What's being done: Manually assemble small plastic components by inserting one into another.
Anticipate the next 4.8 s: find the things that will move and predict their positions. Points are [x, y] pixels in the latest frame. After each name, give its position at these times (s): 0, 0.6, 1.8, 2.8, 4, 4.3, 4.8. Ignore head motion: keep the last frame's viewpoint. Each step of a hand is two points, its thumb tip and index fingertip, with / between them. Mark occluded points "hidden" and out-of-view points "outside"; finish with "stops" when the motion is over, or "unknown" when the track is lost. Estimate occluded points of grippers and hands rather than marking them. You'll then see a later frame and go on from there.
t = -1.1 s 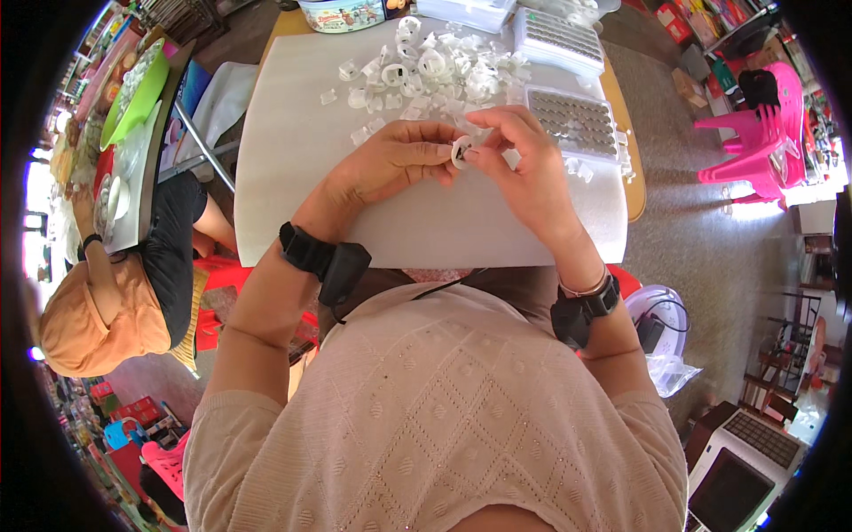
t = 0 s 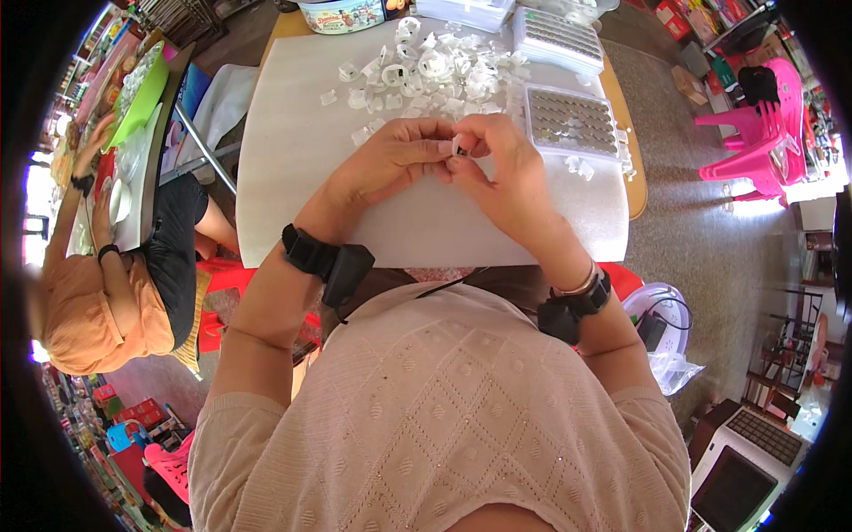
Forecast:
round white plastic housing: [459, 146] [456, 123] [434, 100] [452, 125] [455, 124] [452, 131] [472, 0]
small translucent plastic cover: hidden hidden [466, 167] [467, 122] [455, 123] [452, 130] hidden
left hand: [450, 141]/[471, 135] [442, 126]/[462, 111] [418, 107]/[436, 100] [439, 131]/[458, 110] [450, 134]/[454, 120] [445, 141]/[445, 131] [479, 14]/[485, 8]
right hand: [459, 163]/[462, 129] [483, 120]/[475, 123] [500, 150]/[495, 148] [489, 129]/[486, 119] [464, 138]/[467, 126] [466, 139]/[470, 131] [462, 144]/[458, 139]

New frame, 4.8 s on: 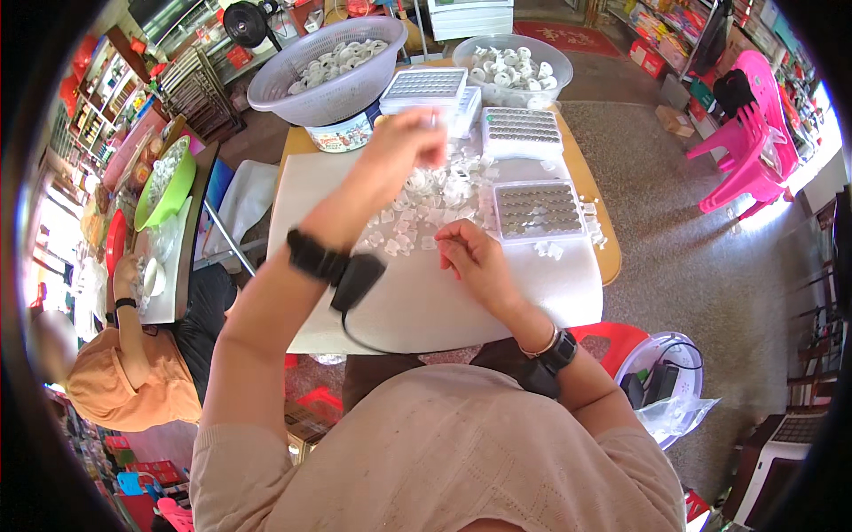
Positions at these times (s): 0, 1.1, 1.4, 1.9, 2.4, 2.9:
round white plastic housing: hidden [398, 223] [437, 244] [445, 232] [436, 211] [459, 225]
left hand: [440, 132]/[447, 123] [379, 212]/[395, 213] [422, 233]/[437, 241] [431, 235]/[445, 218] [421, 208]/[440, 202] [445, 229]/[462, 215]
right hand: [445, 245]/[442, 241] [448, 245]/[445, 240] [451, 239]/[451, 231] [456, 235]/[453, 245] [506, 224]/[503, 215] [555, 213]/[551, 204]

